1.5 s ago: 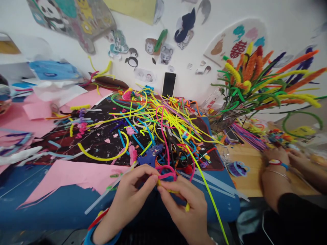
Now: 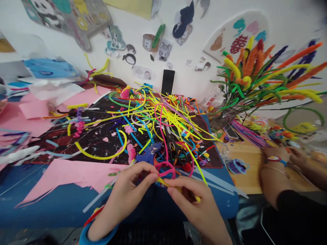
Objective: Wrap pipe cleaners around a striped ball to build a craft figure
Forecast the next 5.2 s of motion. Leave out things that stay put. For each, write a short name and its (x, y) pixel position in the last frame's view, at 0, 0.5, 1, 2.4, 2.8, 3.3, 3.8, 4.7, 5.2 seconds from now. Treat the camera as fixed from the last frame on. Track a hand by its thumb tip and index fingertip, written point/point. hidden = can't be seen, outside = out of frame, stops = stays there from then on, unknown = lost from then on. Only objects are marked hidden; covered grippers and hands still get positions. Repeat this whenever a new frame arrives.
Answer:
blue striped pipe cleaner ball with pink loops: (162, 175) (163, 179) (159, 184) (155, 178) (160, 182) (158, 179) (159, 178) (156, 175) (158, 181)
yellow pipe cleaner: (166, 183) (166, 183) (162, 183) (162, 181) (168, 183) (168, 187) (169, 186) (166, 184) (175, 190)
left hand: (156, 174)/(159, 177) (158, 169)/(153, 169) (157, 168)/(147, 160) (147, 165)/(139, 165) (152, 169)/(146, 174) (164, 183)/(164, 179) (166, 182)/(169, 181) (163, 174)/(163, 173) (164, 184)/(162, 186)
right hand: (169, 187)/(162, 187) (174, 185)/(170, 185) (164, 187)/(163, 190) (165, 187)/(157, 184) (170, 182)/(160, 185) (167, 183)/(162, 182) (166, 180)/(169, 177) (177, 187)/(174, 189) (202, 194)/(204, 197)

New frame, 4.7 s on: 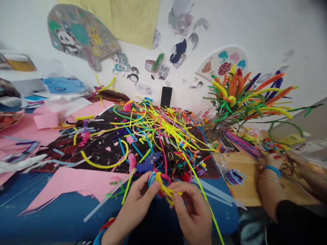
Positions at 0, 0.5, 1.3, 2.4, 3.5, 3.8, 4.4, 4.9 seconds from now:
blue striped pipe cleaner ball with pink loops: (156, 182) (158, 188) (157, 188) (157, 193) (153, 186) (156, 190) (154, 189) (153, 188)
yellow pipe cleaner: (166, 191) (174, 194) (163, 195) (167, 193) (166, 183) (165, 189) (168, 195) (169, 189)
left hand: (163, 181)/(162, 181) (164, 191)/(162, 193) (167, 187)/(164, 192) (173, 205)/(167, 200) (161, 184)/(162, 186) (160, 184)/(163, 188) (161, 186)/(164, 189) (160, 183)/(161, 192)
right hand: (176, 193)/(173, 194) (197, 197)/(198, 199) (172, 191)/(167, 190) (176, 188)/(171, 190) (160, 190)/(158, 200) (160, 198)/(159, 201) (160, 197)/(156, 205) (162, 195)/(157, 200)

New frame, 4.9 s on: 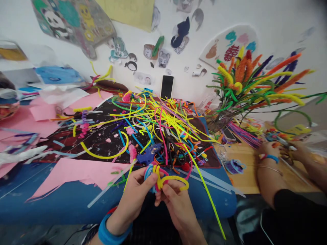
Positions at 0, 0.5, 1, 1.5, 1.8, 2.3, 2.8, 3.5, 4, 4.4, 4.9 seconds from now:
blue striped pipe cleaner ball with pink loops: (153, 177) (153, 178) (164, 172) (161, 176) (160, 175) (164, 181) (163, 180) (156, 172) (159, 177) stops
yellow pipe cleaner: (170, 178) (167, 184) (179, 176) (177, 177) (174, 191) (182, 205) (180, 201) (167, 184) (167, 180) (164, 178) (169, 176)
left hand: (160, 172)/(161, 181) (161, 176)/(164, 180) (160, 174)/(155, 162) (161, 176)/(160, 161) (166, 181)/(161, 162) (169, 190)/(166, 170) (168, 189)/(166, 168) (157, 176)/(154, 160) (162, 184)/(162, 164) (162, 184)/(159, 162) (165, 181)/(161, 164)
right hand: (162, 184)/(157, 189) (156, 189)/(155, 190) (168, 180)/(168, 183) (165, 183)/(164, 185) (168, 190)/(172, 183) (173, 181)/(174, 187) (173, 179)/(168, 185) (170, 196)/(171, 184) (177, 175)/(173, 176) (174, 171)/(171, 172) (178, 167)/(176, 172)

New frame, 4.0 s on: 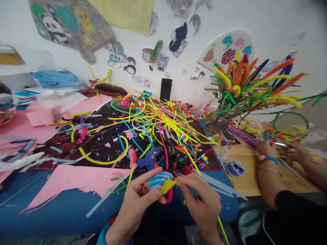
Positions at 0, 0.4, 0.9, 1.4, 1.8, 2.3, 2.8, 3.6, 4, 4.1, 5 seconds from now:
blue striped pipe cleaner ball with pink loops: (160, 183) (158, 182) (160, 182) (158, 177) (158, 179) (158, 177) (161, 176) (156, 173) (155, 176) (156, 176) (154, 178)
yellow pipe cleaner: (168, 186) (165, 184) (170, 182) (167, 178) (169, 180) (169, 180) (168, 176) (160, 177) (163, 178) (165, 177) (173, 185)
left hand: (164, 191)/(163, 169) (164, 191)/(160, 167) (166, 188)/(162, 169) (164, 182)/(159, 164) (163, 183)/(158, 165) (163, 181)/(159, 165) (162, 178)/(162, 165) (157, 176)/(151, 164) (160, 183)/(152, 171) (161, 183)/(153, 172) (157, 185)/(152, 176)
right hand: (179, 181)/(175, 181) (176, 176)/(172, 177) (180, 172)/(178, 177) (170, 176)/(174, 171) (177, 174)/(176, 174) (178, 174)/(175, 171) (172, 167)/(174, 166) (164, 186)/(171, 165) (162, 185)/(167, 165) (163, 185)/(166, 165) (180, 186)/(170, 179)

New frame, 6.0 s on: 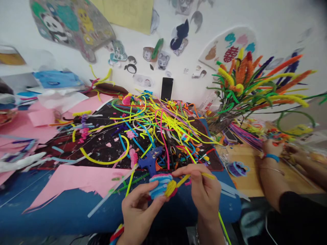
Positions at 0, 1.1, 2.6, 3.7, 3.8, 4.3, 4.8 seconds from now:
yellow pipe cleaner: (180, 183) (180, 175) (171, 183) (175, 177) (167, 175) (165, 177) (149, 189)
left hand: (165, 194)/(158, 184) (163, 189)/(159, 171) (149, 190)/(143, 189) (161, 190)/(158, 169) (159, 190)/(156, 168) (153, 181)/(152, 166) (154, 196)/(159, 197)
right hand: (189, 167)/(177, 175) (172, 176)/(177, 176) (173, 177)/(176, 183) (175, 179)/(173, 168) (177, 177)/(175, 170) (164, 193)/(165, 195) (168, 200)/(164, 201)

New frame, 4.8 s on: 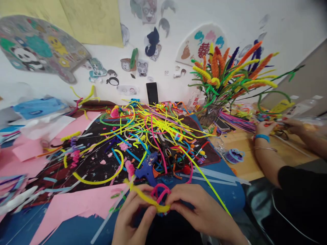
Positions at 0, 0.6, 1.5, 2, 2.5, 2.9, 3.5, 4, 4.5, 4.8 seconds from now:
blue striped pipe cleaner ball with pink loops: (161, 199) (163, 205) (160, 200) (160, 194) (156, 193) (153, 198) (159, 195) (164, 191) (166, 194) (166, 190)
yellow pipe cleaner: (148, 199) (154, 206) (151, 197) (150, 195) (146, 196) (141, 200) (149, 196) (154, 192) (158, 194) (161, 188)
left hand: (154, 205)/(159, 204) (155, 204)/(160, 215) (153, 194)/(156, 203) (157, 198)/(158, 198) (153, 198)/(150, 199) (150, 202)/(145, 206) (149, 196)/(149, 193) (156, 192)/(159, 197) (158, 191)/(162, 202) (158, 191)/(160, 188)
right hand: (168, 206)/(164, 208) (170, 202)/(178, 189) (164, 197)/(180, 190) (166, 190)/(181, 194) (163, 193)/(179, 203) (160, 197)/(176, 208) (167, 192)/(182, 205) (172, 191)/(185, 203) (172, 188)/(183, 196) (174, 185)/(184, 193)

